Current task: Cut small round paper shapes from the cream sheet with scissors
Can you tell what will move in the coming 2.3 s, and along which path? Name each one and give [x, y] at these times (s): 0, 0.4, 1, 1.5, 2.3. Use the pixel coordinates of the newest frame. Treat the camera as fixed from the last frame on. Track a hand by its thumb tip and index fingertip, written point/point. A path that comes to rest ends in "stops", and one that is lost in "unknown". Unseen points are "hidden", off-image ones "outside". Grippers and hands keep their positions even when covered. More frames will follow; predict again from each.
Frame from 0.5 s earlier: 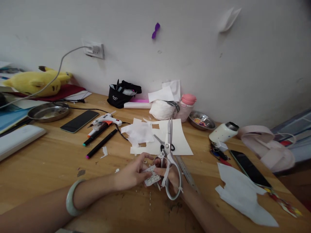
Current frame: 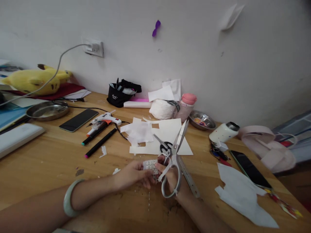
small paper piece with drawn circles: [151, 167] [150, 168] [150, 168] [150, 168] [151, 173]
right hand: [155, 163]/[157, 159] [155, 164]/[158, 160] [155, 164]/[158, 161] [155, 165]/[157, 162] [153, 167]/[157, 166]

